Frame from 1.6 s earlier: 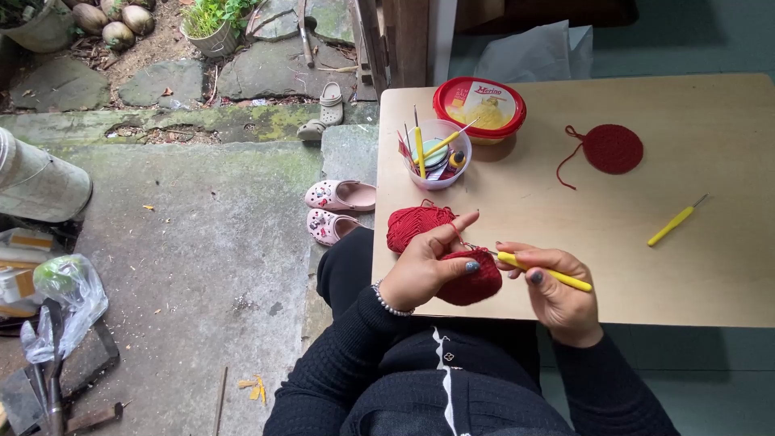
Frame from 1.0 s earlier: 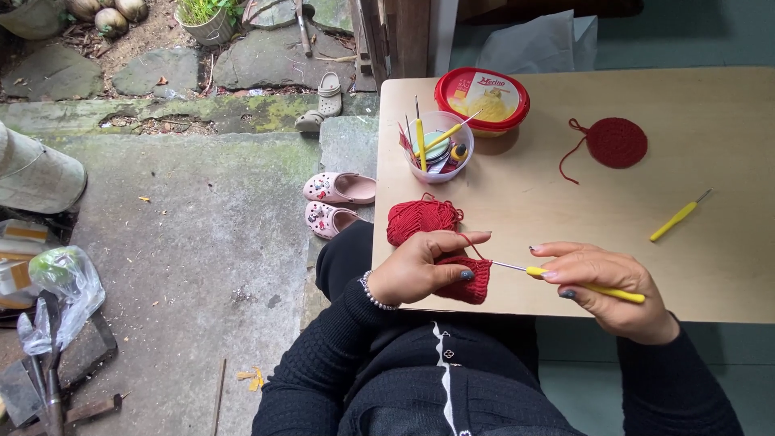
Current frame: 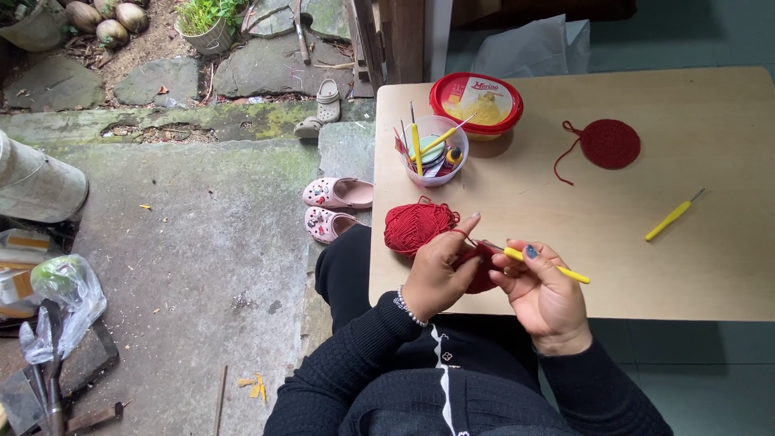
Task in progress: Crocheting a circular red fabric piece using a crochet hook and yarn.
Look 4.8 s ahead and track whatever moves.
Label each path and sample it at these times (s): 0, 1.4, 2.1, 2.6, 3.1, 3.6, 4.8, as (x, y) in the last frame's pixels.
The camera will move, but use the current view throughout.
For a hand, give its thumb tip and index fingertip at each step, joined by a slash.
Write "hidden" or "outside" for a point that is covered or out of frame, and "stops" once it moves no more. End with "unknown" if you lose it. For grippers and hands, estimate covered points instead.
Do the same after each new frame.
yellow-handled crochet hook: (535, 260) (531, 271) (564, 283) (577, 288) (538, 259) (540, 259) (550, 272)
red crochet piece in progress: (481, 269) (478, 257) (472, 297) (462, 301) (486, 272) (483, 279) (480, 279)
left hand: (477, 260)/(479, 217) (487, 254)/(465, 211) (482, 289)/(494, 228) (469, 298)/(505, 261) (485, 265)/(485, 211) (494, 281)/(491, 209) (494, 284)/(484, 208)
right hand: (529, 251)/(513, 244) (525, 259)/(517, 252) (547, 285)/(535, 273) (558, 298)/(537, 291) (531, 250)/(518, 244) (539, 250)/(523, 248) (535, 261)/(522, 253)

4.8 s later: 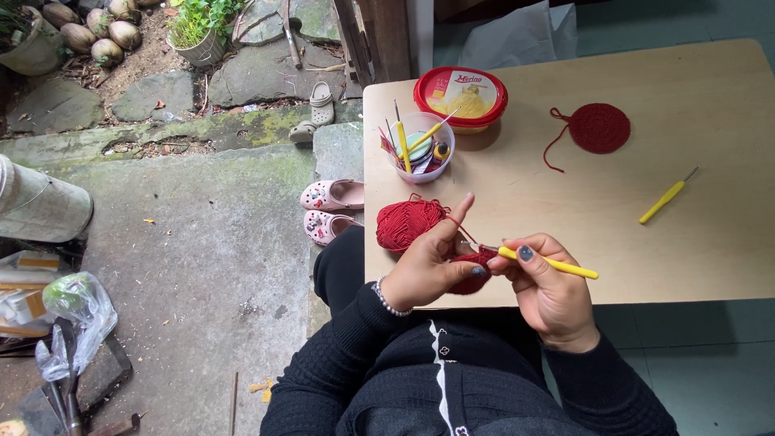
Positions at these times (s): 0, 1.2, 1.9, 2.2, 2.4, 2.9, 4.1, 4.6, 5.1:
yellow-handled crochet hook: (539, 260) (549, 255) (524, 250) (519, 239) (524, 240) (531, 240) (496, 201) stops
red crochet piece in progress: (470, 271) (462, 291) (470, 282) (460, 272) (462, 274) (464, 276) (433, 247) stops
left hand: (484, 276)/(470, 201) (469, 284)/(482, 235) (474, 277)/(480, 217) (461, 263)/(456, 208) (462, 260)/(455, 209) (461, 261)/(453, 208) (425, 240)/(400, 184) (428, 236)/(408, 182) (429, 236)/(412, 184)
right hand: (523, 251)/(510, 243) (530, 254)/(516, 253) (519, 240)/(502, 244) (516, 230)/(500, 229) (517, 229)/(500, 228) (525, 229)/(506, 227) (494, 194)/(471, 195) stops

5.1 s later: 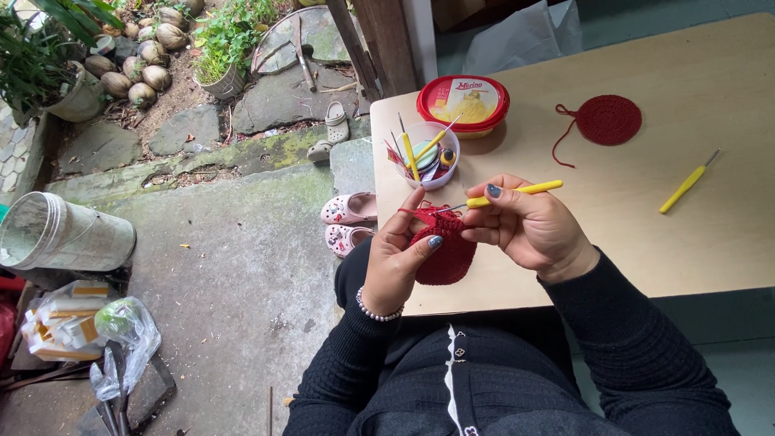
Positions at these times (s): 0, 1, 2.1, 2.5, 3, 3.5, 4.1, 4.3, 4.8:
yellow-handled crochet hook: (499, 197) (508, 212) (539, 233) (551, 239) (527, 284) (551, 267) (553, 253) (526, 252) (533, 252)
red crochet piece in progress: (444, 251) (449, 255) (462, 283) (463, 271) (461, 261) (465, 266) (473, 270) (472, 259) (468, 290)
left hand: (436, 238)/(417, 189) (446, 246)/(423, 193) (461, 272)/(457, 211) (467, 277)/(466, 213) (458, 258)/(453, 253) (462, 268)/(466, 209) (461, 272)/(478, 219) (463, 266)/(475, 249) (470, 280)/(481, 210)
right hand: (493, 189)/(473, 193) (507, 203)/(487, 205) (534, 232)/(517, 236) (525, 240)/(511, 239) (499, 264)/(487, 266) (531, 253)/(518, 253) (539, 248)/(522, 252) (518, 247)/(502, 244) (526, 248)/(511, 251)

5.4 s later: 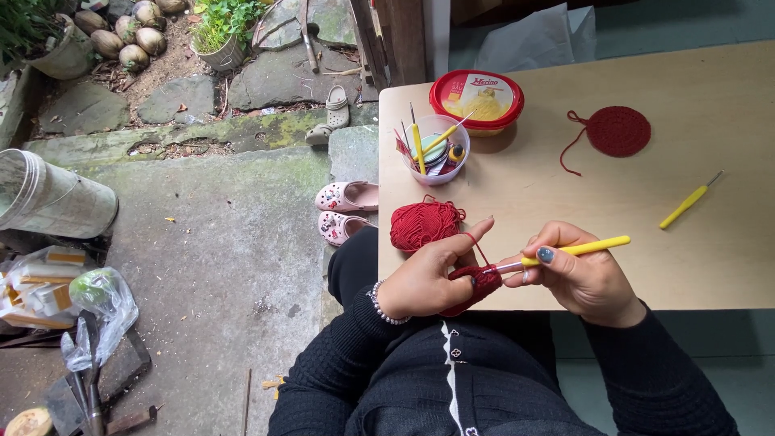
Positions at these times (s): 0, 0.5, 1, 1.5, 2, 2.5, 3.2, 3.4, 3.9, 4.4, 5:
yellow-handled crochet hook: (557, 254) (527, 299) (510, 315) (552, 299) (534, 255) (523, 253) (517, 250) (509, 251) (551, 271) (569, 266) (530, 252)
red crochet piece in progress: (473, 287) (479, 263) (457, 290) (479, 260) (479, 260) (475, 267) (471, 246) (465, 244) (472, 269) (473, 274) (477, 247)
left hand: (471, 284)/(492, 219) (477, 266)/(484, 208) (462, 276)/(489, 231) (461, 255)/(488, 220) (475, 253)/(482, 217) (475, 250)/(478, 213) (473, 247)/(475, 229) (471, 242)/(458, 201) (480, 274)/(479, 216) (483, 276)/(495, 237) (480, 254)/(484, 232)
right hand: (542, 253)/(529, 258) (503, 283)/(502, 273) (485, 300)/(484, 292) (532, 294)/(518, 285) (530, 244)/(515, 244) (517, 241)/(502, 239) (513, 239)/(503, 236) (512, 241)/(501, 235) (526, 270)/(517, 262) (553, 268)/(538, 267) (527, 240)/(514, 239)

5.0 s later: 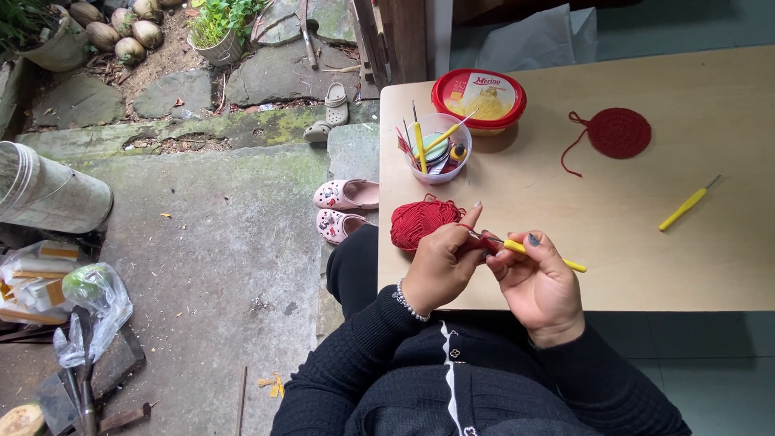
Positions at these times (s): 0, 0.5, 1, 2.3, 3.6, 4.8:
yellow-handled crochet hook: (533, 253) (520, 257) (555, 257) (570, 293) (536, 261) (532, 257)
red crochet piece in progress: (480, 247) (472, 243) (478, 265) (475, 283) (484, 267) (471, 287)
left hand: (483, 254)/(487, 232) (478, 245)/(458, 201) (487, 269)/(480, 205) (480, 285)/(501, 235) (494, 282)/(478, 196) (489, 274)/(491, 226)
right hand: (530, 240)/(517, 239) (520, 244)/(509, 238) (541, 254)/(530, 247) (548, 296)/(533, 288) (535, 249)/(519, 250) (537, 249)/(525, 247)

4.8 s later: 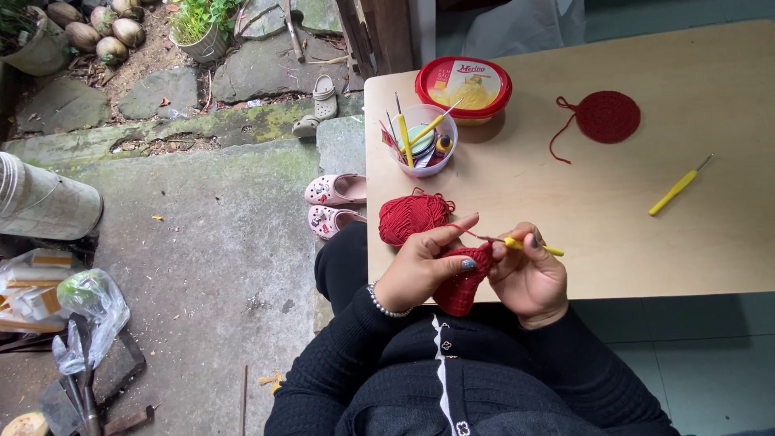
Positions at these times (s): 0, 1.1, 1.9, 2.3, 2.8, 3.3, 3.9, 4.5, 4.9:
yellow-handled crochet hook: (523, 246) (559, 273) (520, 311) (545, 277) (531, 249) (521, 258) (547, 263) (554, 278) (551, 274)
red crochet piece in progress: (461, 280) (467, 281) (459, 261) (476, 255) (470, 261) (469, 242) (464, 273) (456, 287) (458, 282)
left hand: (479, 266)/(480, 217) (474, 274)/(480, 224) (461, 256)/(458, 258) (466, 250)/(481, 216) (476, 262)/(480, 228) (468, 242)/(459, 199) (477, 273)/(476, 214) (462, 287)/(482, 249) (455, 286)/(484, 239)
right hand: (529, 238)/(516, 236) (541, 263)/(526, 264) (497, 303)/(495, 293) (534, 267)/(515, 263) (523, 237)/(509, 239) (514, 242)/(503, 238) (527, 258)/(516, 251) (534, 284)/(518, 279) (532, 274)/(517, 269)

